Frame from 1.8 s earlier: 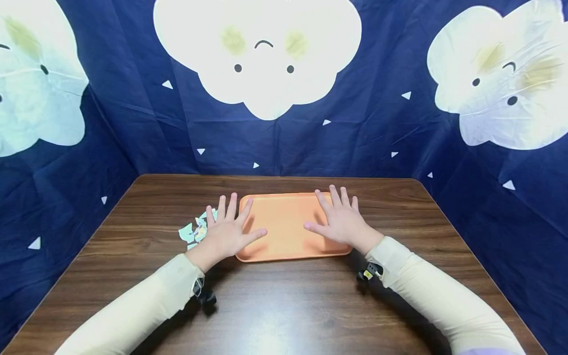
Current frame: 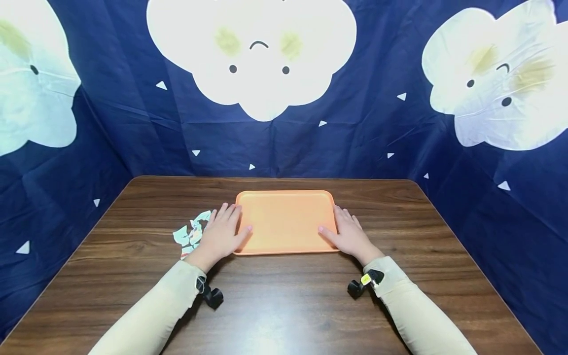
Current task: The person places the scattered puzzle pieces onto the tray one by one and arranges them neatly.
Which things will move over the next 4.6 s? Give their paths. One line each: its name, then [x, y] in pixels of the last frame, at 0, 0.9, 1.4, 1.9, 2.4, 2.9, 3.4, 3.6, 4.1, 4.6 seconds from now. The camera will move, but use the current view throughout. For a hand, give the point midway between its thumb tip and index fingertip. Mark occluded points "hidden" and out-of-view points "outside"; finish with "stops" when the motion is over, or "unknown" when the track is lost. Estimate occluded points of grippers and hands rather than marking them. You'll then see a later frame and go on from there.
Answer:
multicolored puzzle piece: [195, 233] [195, 233] [193, 230] [190, 231] [181, 226] [180, 225] [182, 224] [183, 221] [192, 213] [205, 208]
left hand: [237, 217] [193, 219] [189, 225] [186, 226] [175, 223] [170, 224] [172, 224] [174, 220] [180, 210] [194, 205]

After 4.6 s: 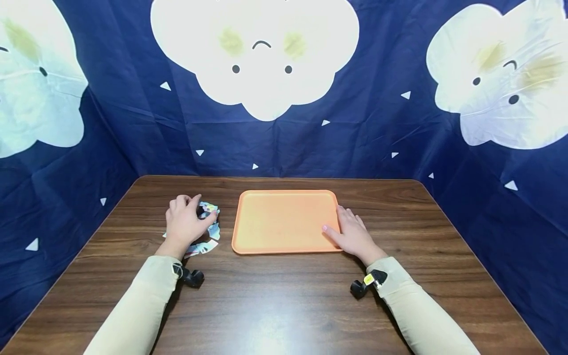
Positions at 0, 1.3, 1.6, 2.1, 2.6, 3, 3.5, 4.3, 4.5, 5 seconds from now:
multicolored puzzle piece: [209, 207] [254, 201] [256, 203] [262, 208] stops
left hand: [197, 204] [247, 198] [251, 201] [254, 210] [252, 206] [250, 205] [248, 203] [231, 202] [224, 205] [208, 218]

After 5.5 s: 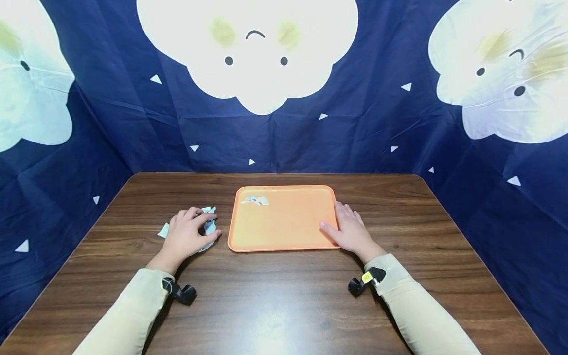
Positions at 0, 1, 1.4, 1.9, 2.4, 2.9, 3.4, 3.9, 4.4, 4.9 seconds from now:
small light blue puzzle piece: [209, 228] [216, 224] [217, 224] [224, 214] [237, 205] [249, 198] [259, 194] [270, 195] [276, 198] [282, 199]
left hand: [208, 225] [204, 227] [204, 226] [212, 217] [228, 207] [240, 200] [249, 194] [261, 196] [267, 199] [273, 200]

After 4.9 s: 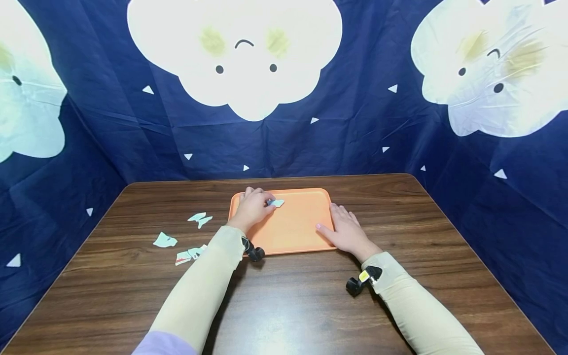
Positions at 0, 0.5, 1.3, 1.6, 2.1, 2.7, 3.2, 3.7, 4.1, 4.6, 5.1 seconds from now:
left hand: [268, 204] [268, 205] [261, 202] [249, 204] [215, 207] [177, 215] [165, 225] [161, 231] [158, 238] [156, 242] [156, 244]

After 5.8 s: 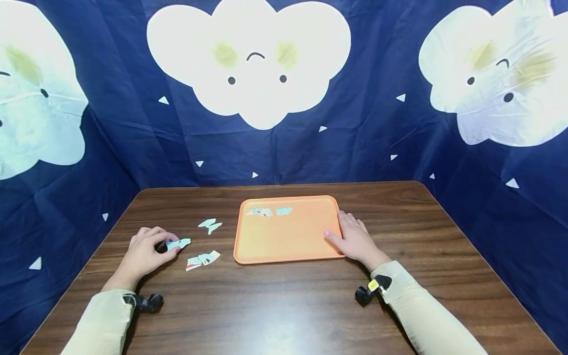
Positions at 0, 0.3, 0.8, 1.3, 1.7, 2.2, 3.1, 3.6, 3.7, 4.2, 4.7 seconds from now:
light blue puzzle piece with dark mark: [178, 244] [181, 239] [193, 233] [202, 230] [215, 227] [232, 223] [262, 215] [269, 212] [271, 212] [280, 209] [291, 207]
left hand: [168, 247] [171, 243] [184, 237] [192, 234] [206, 230] [224, 224] [253, 218] [260, 216] [261, 215] [272, 211] [284, 209]

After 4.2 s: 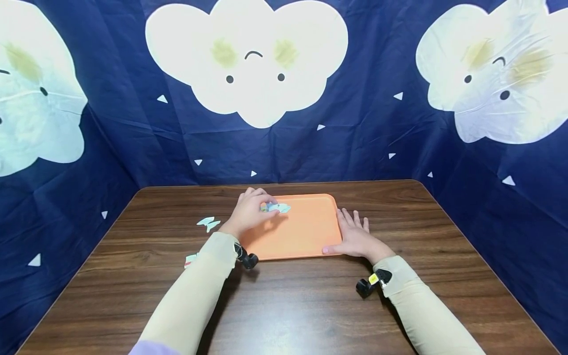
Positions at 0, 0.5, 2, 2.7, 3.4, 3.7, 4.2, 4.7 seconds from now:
light blue puzzle piece with dark mark: [278, 207] [289, 205] [302, 209] stops
left hand: [270, 209] [282, 207] [297, 210] [299, 211] [291, 202] [280, 204] [258, 212] [235, 226]

